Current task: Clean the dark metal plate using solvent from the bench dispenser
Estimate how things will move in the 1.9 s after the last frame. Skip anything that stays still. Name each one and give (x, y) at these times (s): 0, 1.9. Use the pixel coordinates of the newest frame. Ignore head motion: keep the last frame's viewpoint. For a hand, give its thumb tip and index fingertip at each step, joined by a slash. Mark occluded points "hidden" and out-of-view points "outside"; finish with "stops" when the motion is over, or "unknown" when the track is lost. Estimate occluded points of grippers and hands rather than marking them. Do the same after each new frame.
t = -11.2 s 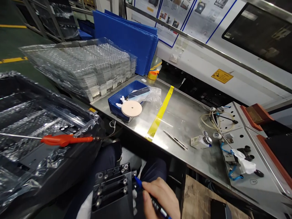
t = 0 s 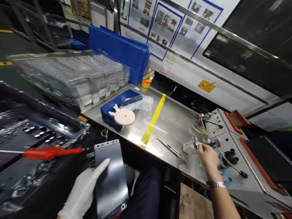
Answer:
white wiping cloth: (200, 147) (169, 186)
left hand: (100, 172)/(107, 160) (106, 162)/(108, 156)
right hand: (199, 145)/(199, 147) (171, 190)/(170, 187)

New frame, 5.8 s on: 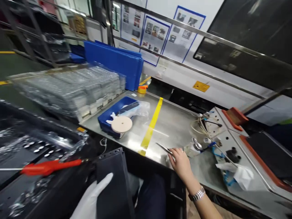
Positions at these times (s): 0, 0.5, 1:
dark metal plate housing: (114, 186) (97, 188) (99, 191)
slim metal craft knife: (166, 150) (153, 174) outside
left hand: (112, 180)/(112, 174) (91, 169)/(102, 167) (90, 171)/(101, 168)
right hand: (171, 155)/(170, 153) (157, 176)/(155, 185) outside

